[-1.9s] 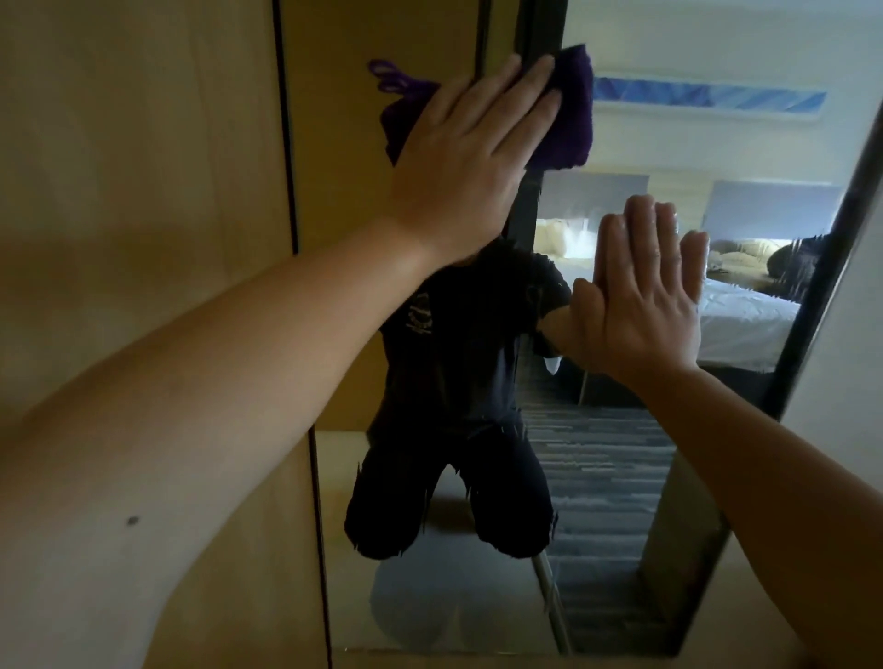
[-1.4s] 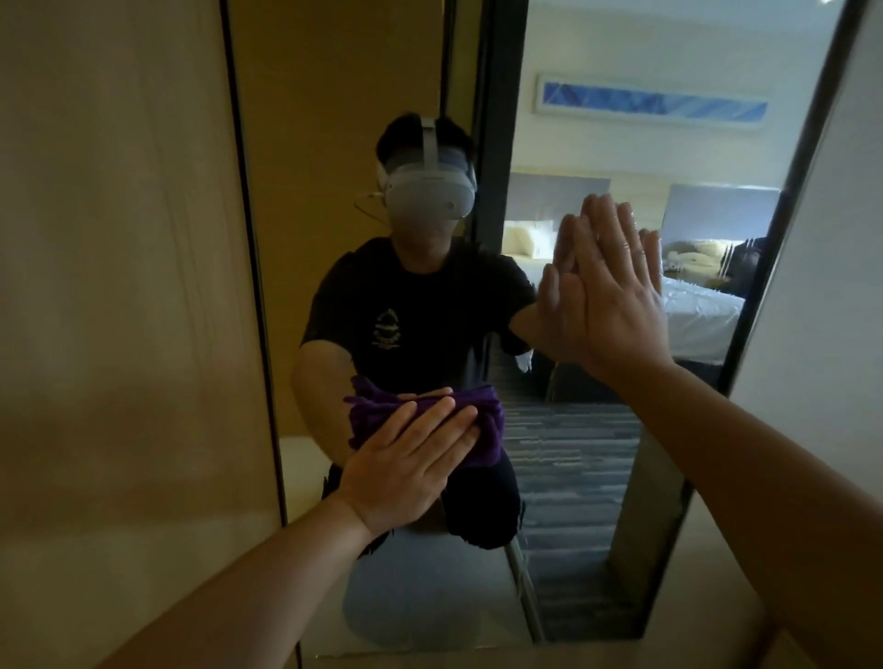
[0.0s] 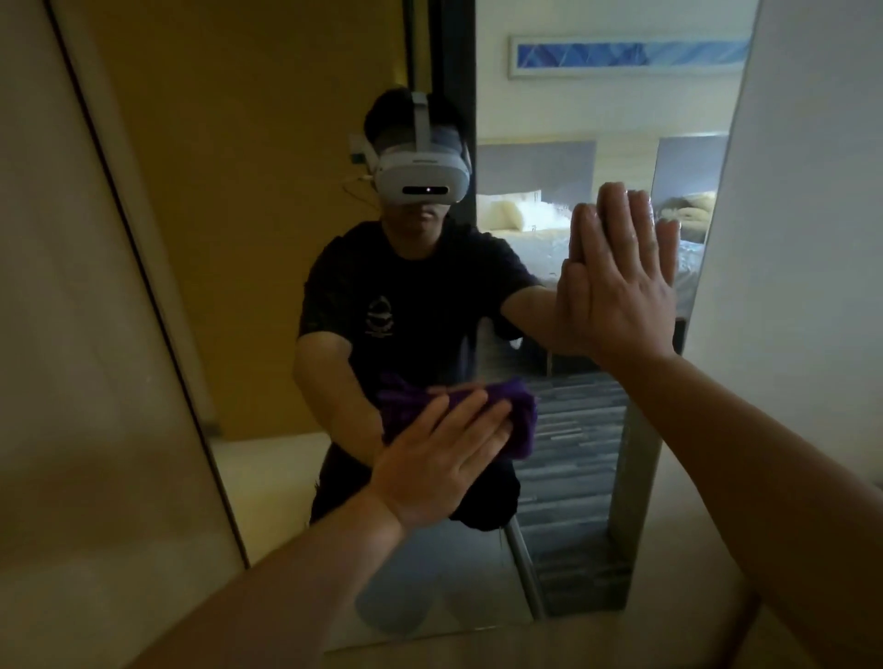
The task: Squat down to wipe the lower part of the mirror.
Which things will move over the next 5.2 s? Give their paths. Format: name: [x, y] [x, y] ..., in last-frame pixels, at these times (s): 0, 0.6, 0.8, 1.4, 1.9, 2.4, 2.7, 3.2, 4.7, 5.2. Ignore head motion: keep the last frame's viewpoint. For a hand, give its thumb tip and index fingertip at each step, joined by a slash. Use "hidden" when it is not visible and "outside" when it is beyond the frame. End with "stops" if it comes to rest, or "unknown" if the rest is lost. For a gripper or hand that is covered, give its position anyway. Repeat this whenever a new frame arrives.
purple cloth: [458, 419] [458, 413] [488, 242] [560, 165] [546, 425] [668, 128] [675, 89] [601, 443] [292, 439] [333, 632]
left hand: [477, 444]/[503, 409] [469, 422]/[501, 396] [496, 257]/[525, 215] [587, 197]/[605, 145] [566, 446]/[591, 419] [675, 153]/[708, 109] [701, 122]/[724, 66] [620, 471]/[647, 435] [314, 449]/[332, 420] [338, 643]/[369, 619]
right hand: [579, 262]/[599, 200] [624, 279]/[652, 214] [629, 279]/[650, 220] [682, 260]/[699, 207] [731, 250]/[736, 205] [712, 265]/[742, 212] [715, 264]/[735, 215] [714, 265]/[740, 212] [439, 488]/[441, 439] [438, 486]/[440, 442]

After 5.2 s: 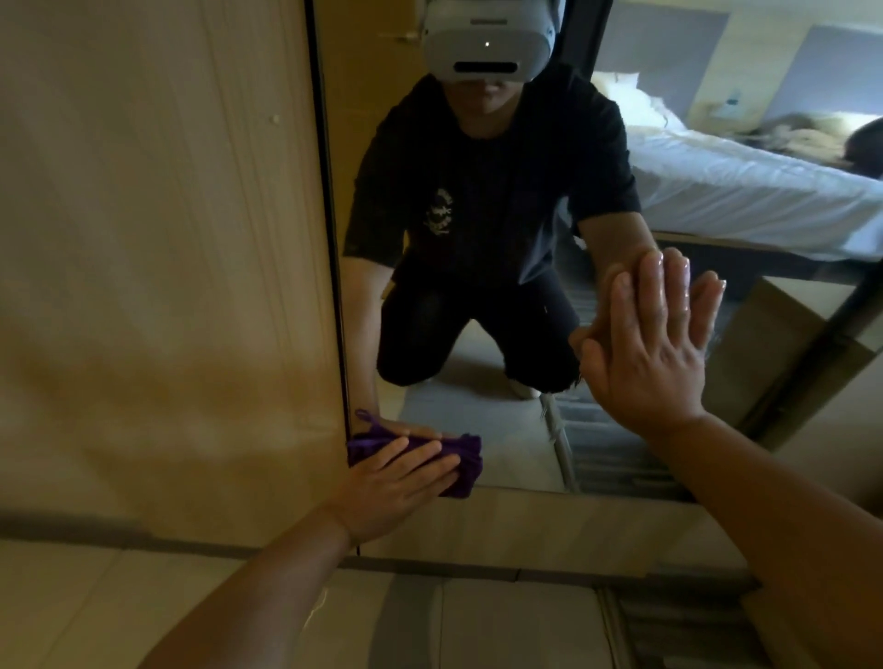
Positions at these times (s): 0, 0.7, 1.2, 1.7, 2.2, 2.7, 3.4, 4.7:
purple cloth: [415, 462] [639, 66] [574, 321] [520, 458] [789, 181] [677, 363] [712, 376] [677, 481]
left hand: [421, 473]/[452, 458] [660, 87]/[703, 39] [590, 350]/[630, 317] [516, 476]/[564, 459] [803, 202]/[858, 166] [686, 390]/[735, 363] [727, 390]/[744, 372] [681, 504]/[713, 489]
right hand: [585, 328]/[626, 264] [713, 320]/[769, 230] [723, 297]/[792, 235] [725, 296]/[787, 229] [854, 306]/outside [852, 300]/outside outside outside

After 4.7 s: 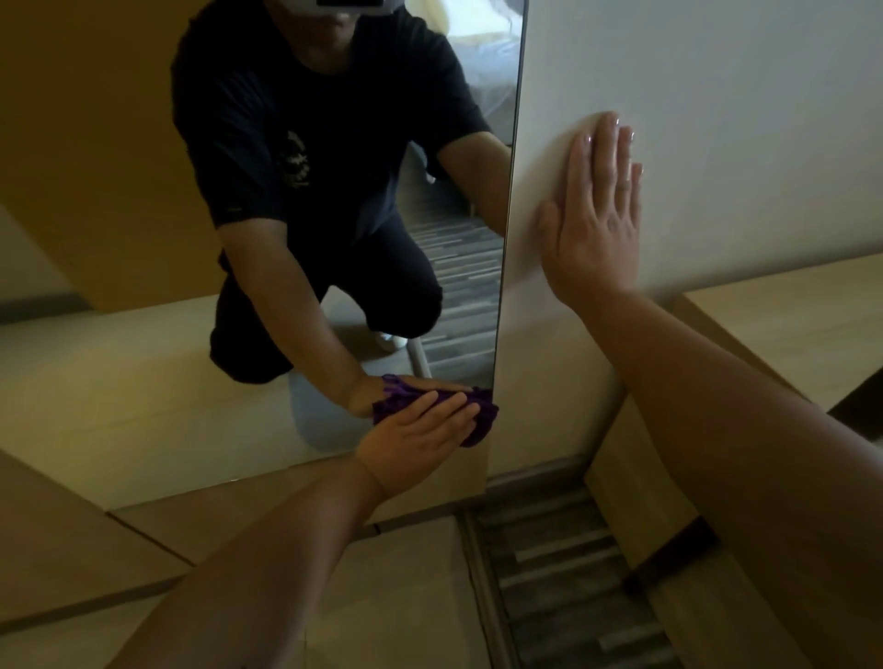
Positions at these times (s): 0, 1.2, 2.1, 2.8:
purple cloth: [435, 412] outside [54, 455] [133, 506]
left hand: [438, 433]/[470, 409] outside [61, 493]/[34, 442] [132, 518]/[107, 507]
right hand: [555, 193]/[593, 132] [255, 317]/[232, 255] [256, 317]/[219, 249] [279, 318]/[232, 261]

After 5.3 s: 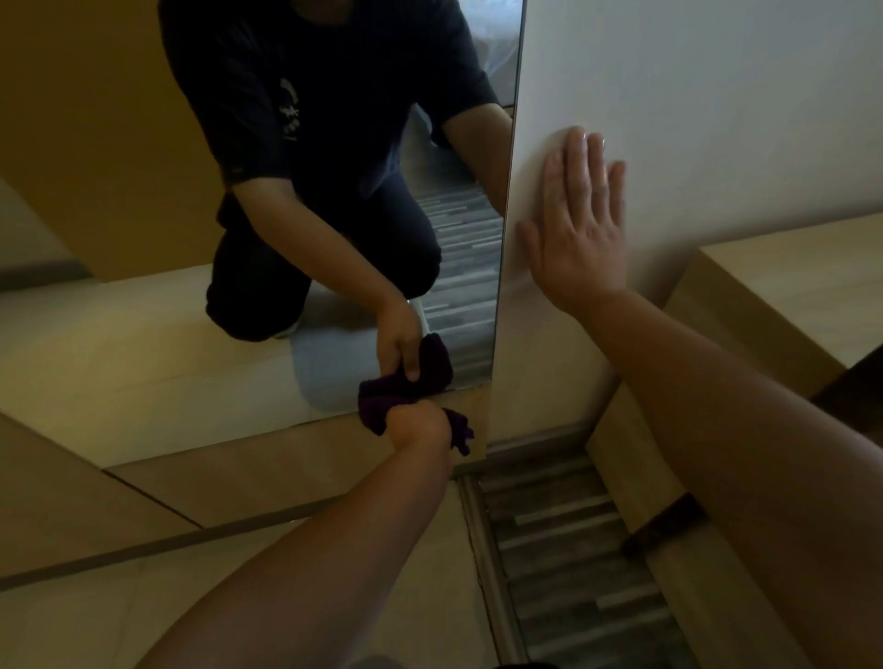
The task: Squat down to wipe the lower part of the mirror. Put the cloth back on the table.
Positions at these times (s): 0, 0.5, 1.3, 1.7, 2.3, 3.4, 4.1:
purple cloth: hidden hidden [543, 449] [305, 574] hidden hidden outside
right hand: [525, 211]/[564, 145] [527, 213]/[560, 148] [536, 228]/[559, 154] [489, 402]/[439, 254] unknown

